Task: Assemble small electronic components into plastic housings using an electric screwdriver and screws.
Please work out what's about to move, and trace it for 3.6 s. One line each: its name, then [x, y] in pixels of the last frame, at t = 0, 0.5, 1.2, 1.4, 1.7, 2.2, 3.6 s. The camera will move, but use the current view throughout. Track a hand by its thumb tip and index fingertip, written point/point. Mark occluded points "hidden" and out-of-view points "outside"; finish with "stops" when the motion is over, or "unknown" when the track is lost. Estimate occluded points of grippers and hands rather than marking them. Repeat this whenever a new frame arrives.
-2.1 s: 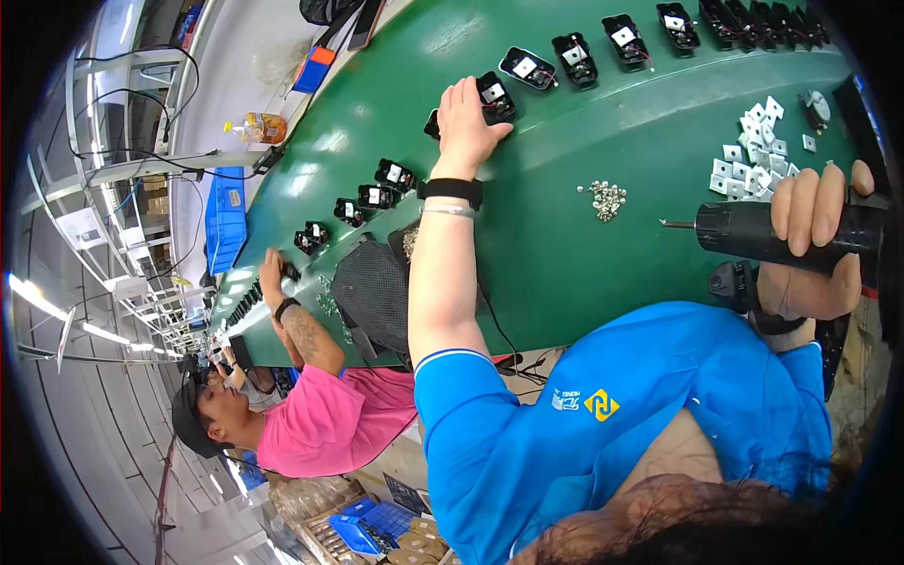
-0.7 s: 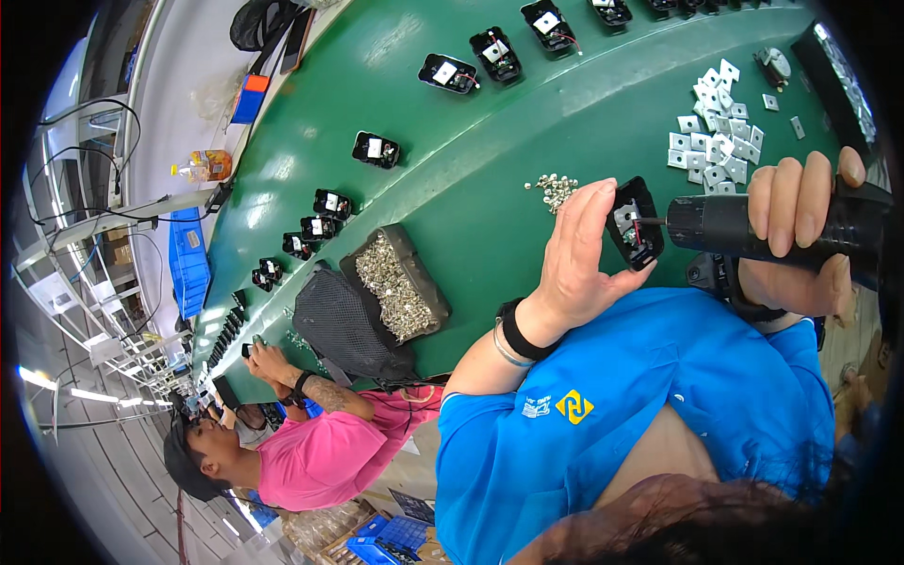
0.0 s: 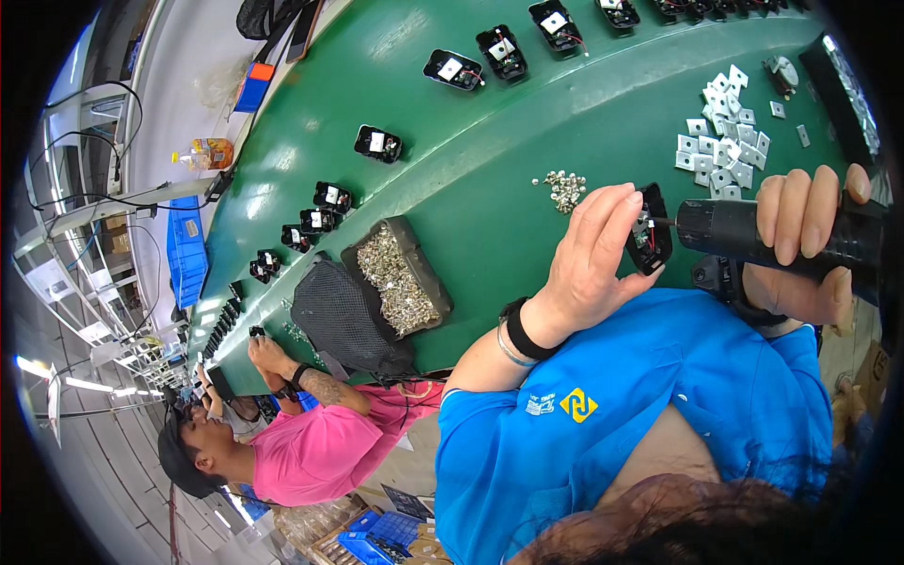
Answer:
right hand: [837, 313]/[854, 176] [834, 321]/[856, 184] [828, 338]/[861, 195] [826, 338]/[859, 196] [808, 351]/[857, 223] [799, 351]/[850, 227] [818, 346]/[859, 187]

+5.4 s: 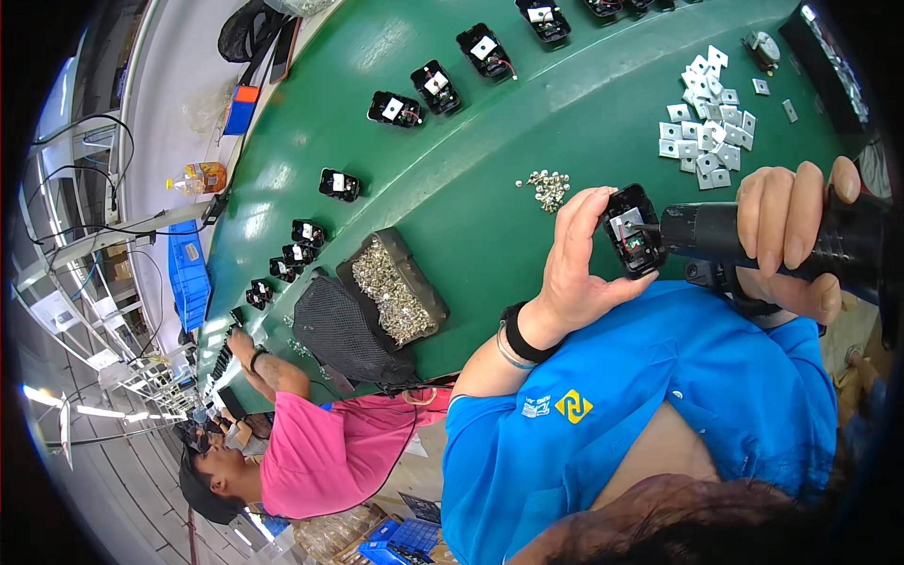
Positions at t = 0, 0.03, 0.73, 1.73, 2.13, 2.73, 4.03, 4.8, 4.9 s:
black electric screwdriver: [753, 236] [752, 236] [749, 225] [739, 228] [734, 229] [734, 221] [749, 228] [705, 237] [700, 238]
black plastic housing with metal plate: [633, 232] [632, 232] [536, 237] [480, 256] [469, 258] [469, 246] stops
left hand: [642, 270]/[602, 187] [642, 271]/[601, 187] [552, 263]/[510, 209] [477, 258]/[470, 251] [466, 257]/[457, 250] [464, 262]/[447, 246] [533, 192]/[531, 184] [567, 231]/[581, 218] [569, 231]/[582, 217]
right hand: [818, 332]/[849, 167] [818, 329]/[848, 165] [822, 318]/[844, 175] [822, 283]/[822, 215] [817, 280]/[817, 188] [818, 274]/[809, 146] [820, 272]/[812, 144] [824, 298]/[823, 124] [817, 308]/[822, 127]

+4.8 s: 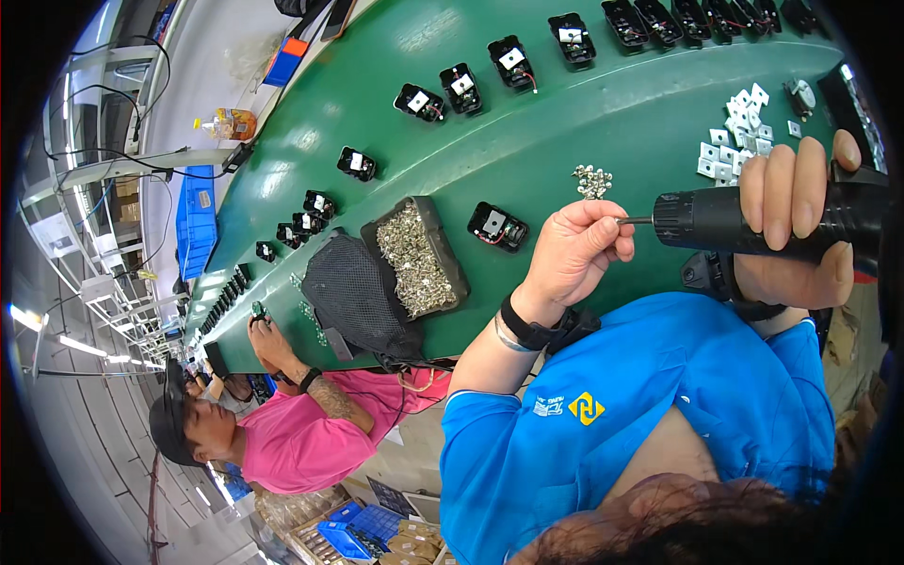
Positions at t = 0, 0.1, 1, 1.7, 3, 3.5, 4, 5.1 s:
black electric screwdriver: [749, 222] [745, 222] [747, 206] [787, 236] hidden [762, 241] [755, 242] [763, 223]
black plastic housing with metal plate: [420, 103] [420, 103] [412, 110] [611, 205] [675, 219] [672, 224] [668, 226] [410, 139]
left hand: [606, 220]/[619, 211] [607, 221]/[620, 211] [426, 123]/[381, 90] [620, 248]/[574, 160] [663, 263]/[654, 186] [663, 265]/[657, 192] [662, 273]/[660, 194] [591, 220]/[589, 203]

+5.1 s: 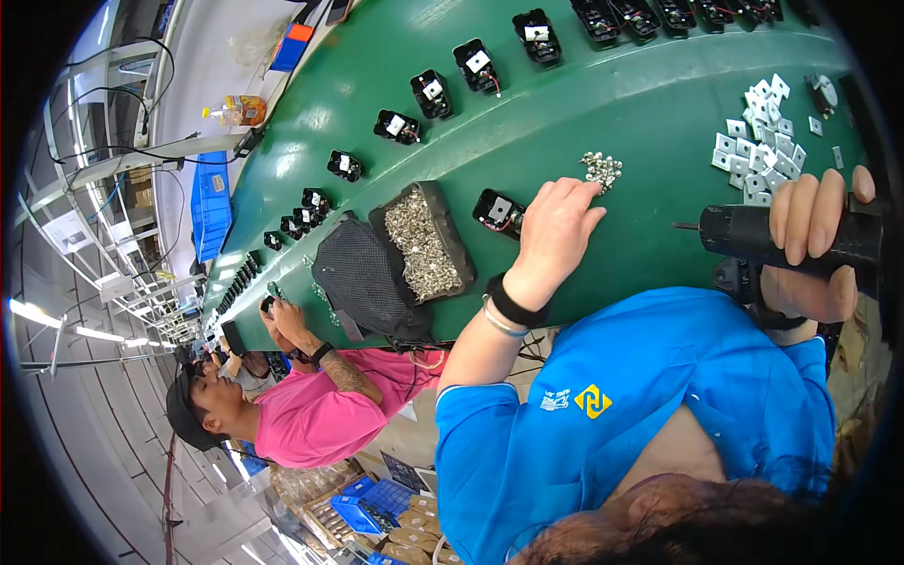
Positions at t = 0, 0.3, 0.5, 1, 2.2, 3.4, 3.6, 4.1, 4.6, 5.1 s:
black electric screwdriver: [777, 236] [785, 247] [786, 244] [758, 223] [785, 232] [782, 254] [783, 264] [767, 259] [785, 239] [778, 235]
black plastic housing with metal plate: [431, 95] [431, 95] [431, 95] [431, 95] [511, 138] [682, 228] [684, 232] [665, 240] [423, 109] [415, 120]
left hand: [598, 209]/[595, 191] [593, 200]/[592, 192] [593, 194]/[589, 191] [616, 215]/[628, 209] [532, 172]/[484, 97] [677, 255]/[673, 182] [675, 258]/[675, 186] [660, 265]/[668, 187] [436, 126]/[396, 89] [612, 214]/[613, 202]
right hand: [842, 306]/[857, 172] [839, 322]/[862, 193] [843, 321]/[864, 188] [848, 298]/[845, 144] unknown

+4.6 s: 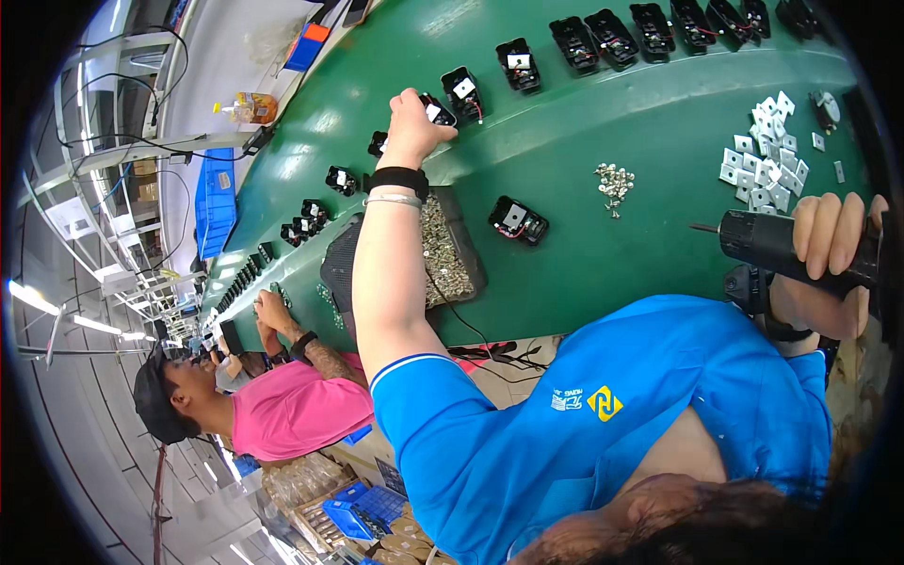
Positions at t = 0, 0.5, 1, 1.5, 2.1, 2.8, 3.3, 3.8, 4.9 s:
black electric screwdriver: [791, 246] [785, 242] [792, 240] [779, 234] [786, 243] [793, 253] [786, 249] hidden [772, 259]
black plastic housing with metal plate: [436, 113] [436, 132] stops
black plastic housing with metal plate: [463, 93] [463, 93] [463, 93] [463, 93] [452, 104] [634, 208] [683, 228] [688, 231] [684, 237]
left hand: [448, 130]/[410, 92] [620, 224]/[622, 212] [639, 222]/[641, 207] [649, 221]/[660, 217] [453, 124]/[430, 75] [640, 248]/[607, 159] [675, 265]/[668, 183] [678, 270]/[681, 195] [677, 278]/[680, 204]
right hand: [854, 316]/[869, 218] [843, 307]/[858, 186] [860, 317]/[871, 186] [861, 295]/[863, 174] unknown

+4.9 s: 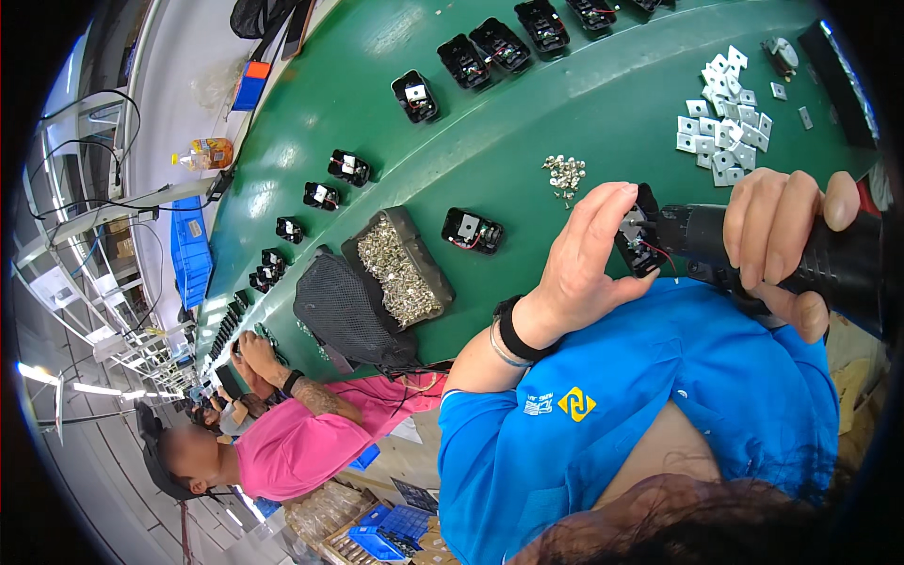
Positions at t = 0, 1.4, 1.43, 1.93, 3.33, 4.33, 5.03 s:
black electric screwdriver: [749, 243] [770, 225] [771, 226] [762, 226] [776, 216] [762, 235] [771, 249]
black plastic housing with metal plate: [640, 230] [367, 147] stops
black plastic housing with metal plate: [415, 97] [415, 97] [415, 97] [415, 97] [532, 178] [659, 227] [680, 250]
left hand: [647, 266]/[635, 190] [575, 215]/[576, 202] [574, 215]/[575, 203] [614, 224]/[623, 216] [539, 212]/[500, 135] [652, 260]/[641, 189] [661, 282]/[660, 201]
right hand: [791, 353]/[837, 223] [845, 283]/[843, 149] [843, 282]/[842, 149] [855, 289]/[851, 127] unknown

